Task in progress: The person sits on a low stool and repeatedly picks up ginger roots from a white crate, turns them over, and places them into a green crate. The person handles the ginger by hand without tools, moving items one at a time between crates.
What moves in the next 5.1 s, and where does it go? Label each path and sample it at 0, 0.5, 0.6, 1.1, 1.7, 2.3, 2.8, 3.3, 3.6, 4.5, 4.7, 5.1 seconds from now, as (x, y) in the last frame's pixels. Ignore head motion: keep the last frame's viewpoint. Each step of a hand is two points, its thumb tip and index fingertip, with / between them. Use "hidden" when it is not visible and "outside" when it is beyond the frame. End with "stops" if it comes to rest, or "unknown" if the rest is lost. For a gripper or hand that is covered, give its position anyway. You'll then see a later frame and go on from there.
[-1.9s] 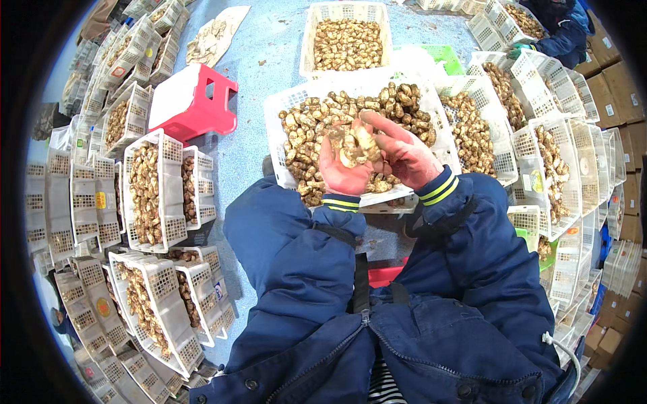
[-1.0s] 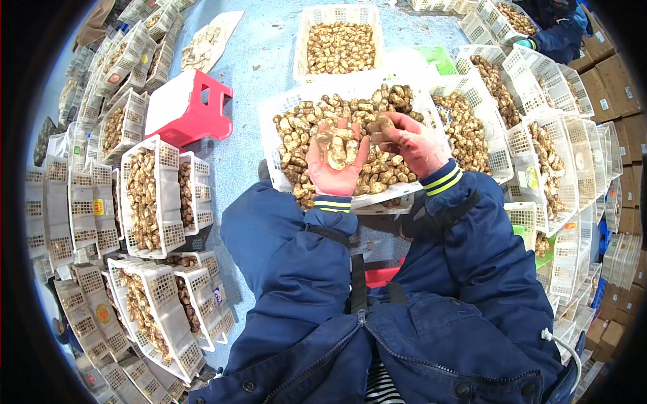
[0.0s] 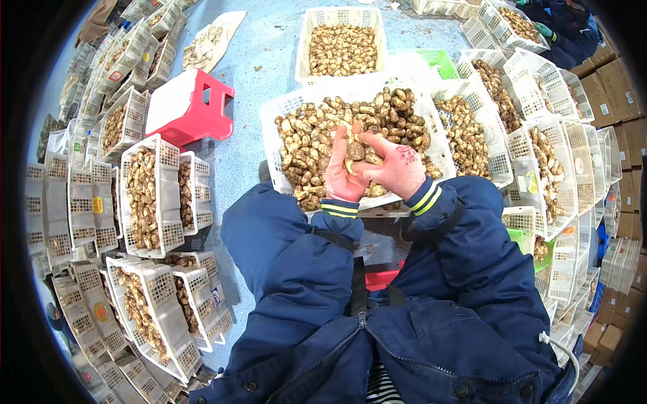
handful of ginger roots: (356, 158) (354, 158) (354, 159) (361, 169) (365, 169) (369, 171) (349, 153) (354, 157) (353, 160) (349, 160) (351, 160) hidden
round brown ginger root: (356, 151) (362, 140) (367, 137) (367, 142) (372, 139) (373, 141) (513, 234) hidden hidden hidden hidden hidden
ginger root: hidden hidden hidden hidden hidden hidden hidden hidden hidden (388, 142) (397, 147) (405, 137)
left hand: (340, 144)/(340, 126) (327, 143)/(342, 127) (329, 142)/(343, 128) (352, 144)/(361, 137) (358, 146)/(363, 138) (352, 138)/(370, 139) (330, 137)/(347, 126) (321, 145)/(338, 128) (323, 148)/(342, 127) (318, 149)/(335, 134) (320, 144)/(340, 134) (328, 115)/(348, 117)
right hand: (359, 169)/(365, 137) (367, 157)/(362, 129) (371, 155)/(366, 128) (377, 154)/(371, 127) (375, 154)/(368, 132) (374, 153)/(369, 131) (507, 234)/(510, 226) (513, 184)/(515, 169) (368, 178)/(359, 151) (397, 145)/(382, 126) (407, 146)/(390, 129) (412, 136)/(402, 123)

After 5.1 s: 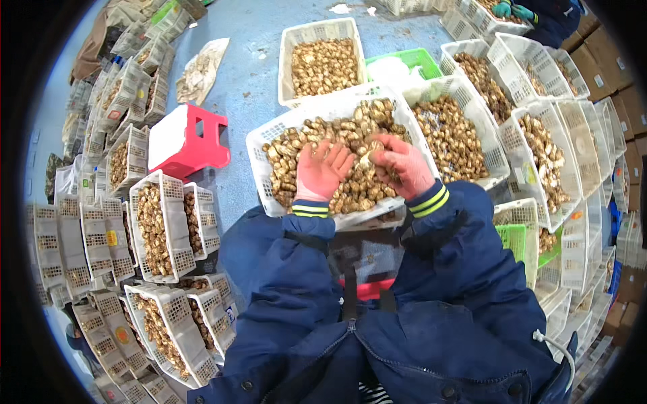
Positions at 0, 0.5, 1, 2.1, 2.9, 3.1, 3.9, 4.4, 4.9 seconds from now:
ginger root: (375, 154) (388, 153) (375, 162) (496, 138) (509, 183) hidden hidden hidden hidden
ginger root: hidden hidden hidden hidden hidden hidden (520, 184) (351, 191) (340, 173)
left hand: (304, 141)/(327, 137) (307, 168)/(325, 160) (339, 165)/(360, 163) (307, 168)/(322, 164) (288, 174)/(295, 168) (283, 172)/(296, 165) (304, 168)/(335, 151) (285, 184)/(329, 157) (277, 175)/(311, 151)
right hand: (381, 152)/(372, 139) (399, 128)/(386, 131) (375, 151)/(363, 132) (513, 146)/(503, 123) (517, 198)/(518, 184) (510, 210)/(509, 205) (521, 201)/(518, 191) (359, 187)/(363, 189) (364, 162)/(350, 157)

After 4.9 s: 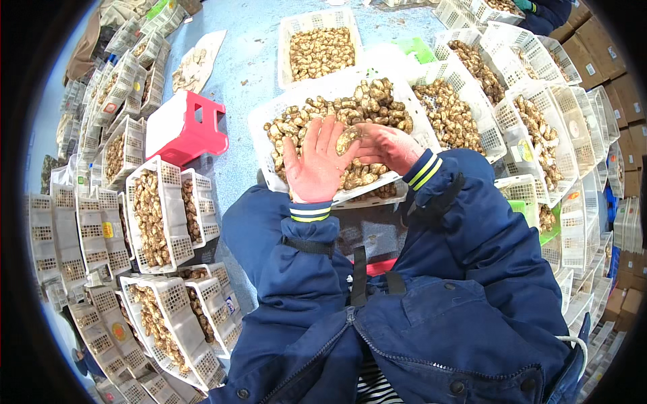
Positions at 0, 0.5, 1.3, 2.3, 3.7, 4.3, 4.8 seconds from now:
ginger root: (347, 139) (391, 112) (455, 107) hidden hidden hidden hidden
handful of ginger roots: hidden hidden hidden hidden (342, 130) (327, 128) (321, 137)
left hand: (284, 141)/(318, 117) (331, 139)/(356, 131) (315, 147)/(333, 143) (360, 156)/(367, 163) (311, 128)/(330, 111) (302, 133)/(317, 115) (295, 137)/(309, 123)
right hand: (370, 130)/(355, 127) (385, 121)/(385, 101) (462, 123)/(455, 96) (391, 145)/(403, 134) (375, 113)/(371, 99) (352, 135)/(346, 116) (367, 116)/(356, 104)

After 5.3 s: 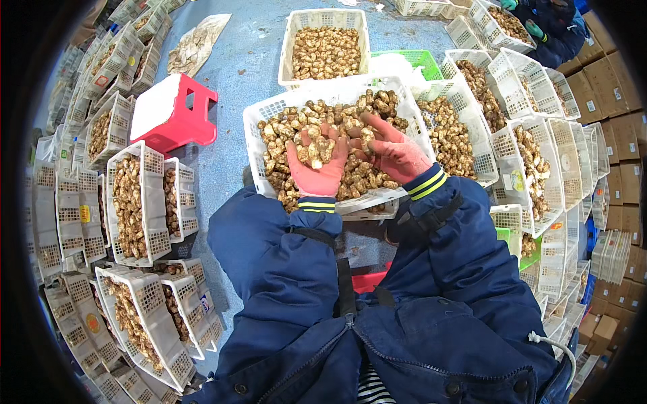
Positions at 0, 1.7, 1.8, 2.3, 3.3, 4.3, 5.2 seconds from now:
handful of ginger roots: (316, 147) (322, 146) (325, 147) (339, 149) (331, 156) hidden hidden
ginger root: (368, 140) (433, 106) (416, 120) hidden hidden hidden hidden
left hand: (288, 145)/(305, 131) (298, 141)/(315, 127) (300, 141)/(317, 128) (316, 138)/(342, 124) (314, 148)/(329, 141) (334, 150)/(343, 158) (297, 140)/(323, 129)
right hand: (375, 141)/(361, 120) (453, 105)/(435, 87) (433, 109)/(416, 88) (401, 127)/(399, 107) (425, 113)/(423, 100) (350, 145)/(351, 146) (359, 149)/(352, 130)

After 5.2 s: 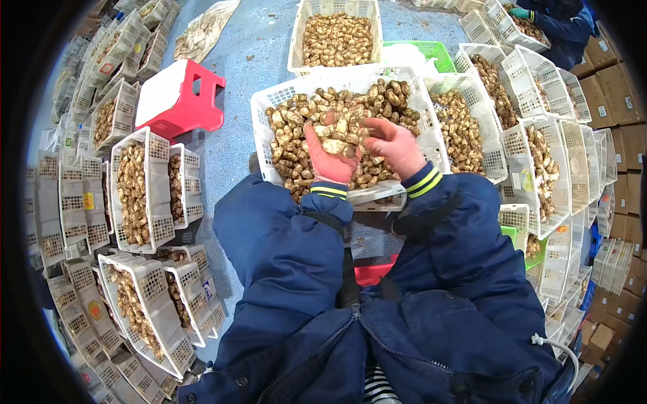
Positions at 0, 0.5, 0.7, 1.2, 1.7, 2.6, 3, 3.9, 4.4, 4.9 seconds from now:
handful of ginger roots: (342, 133) (362, 145) (356, 155) (357, 141) (352, 151) (340, 136) (339, 138) (323, 135) (324, 135) (329, 132)
left hand: (306, 128)/(333, 117) (329, 123)/(358, 124) (329, 121)/(368, 129) (333, 123)/(355, 115) (328, 124)/(357, 118) (315, 125)/(334, 104) (313, 126)/(331, 104) (300, 128)/(313, 112) (296, 127)/(312, 108) (303, 126)/(316, 105)
right hand: (369, 140)/(363, 120) (433, 119)/(441, 92) (352, 140)/(339, 119) (398, 109)/(394, 86) (360, 140)/(341, 126) (359, 150)/(347, 135) (357, 153)/(342, 141) (398, 128)/(382, 121) (410, 116)/(387, 106) (460, 111)/(474, 96)

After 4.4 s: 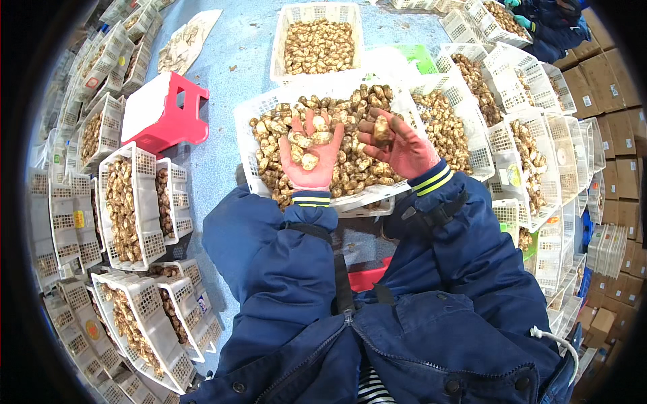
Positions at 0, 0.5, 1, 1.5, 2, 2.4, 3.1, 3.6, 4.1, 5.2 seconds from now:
handful of ginger roots: (308, 143) (313, 141) (324, 146) (311, 166) hidden hidden hidden hidden hidden hidden
handful of ginger roots: hidden hidden hidden hidden hidden (341, 156) (329, 136) (326, 143) (338, 154) (340, 159)
ginger root: hidden hidden hidden hidden hidden hidden hidden hidden (358, 117) (345, 128)
left hand: (281, 137)/(296, 117) (287, 136)/(299, 114) (299, 136)/(315, 117) (296, 154)/(306, 148) (300, 146)/(311, 157) (328, 140)/(346, 147) (300, 134)/(329, 116) (299, 140)/(326, 122) (318, 139)/(333, 125) (336, 159)/(329, 127)
right hand: (394, 120)/(371, 111) (444, 112)/(457, 96) (371, 128)/(367, 114) (468, 103)/(447, 99) (362, 130)/(364, 123) (348, 142)/(349, 135) (375, 130)/(367, 119) (351, 143)/(350, 120) (371, 116)/(361, 103) (355, 132)/(351, 112)

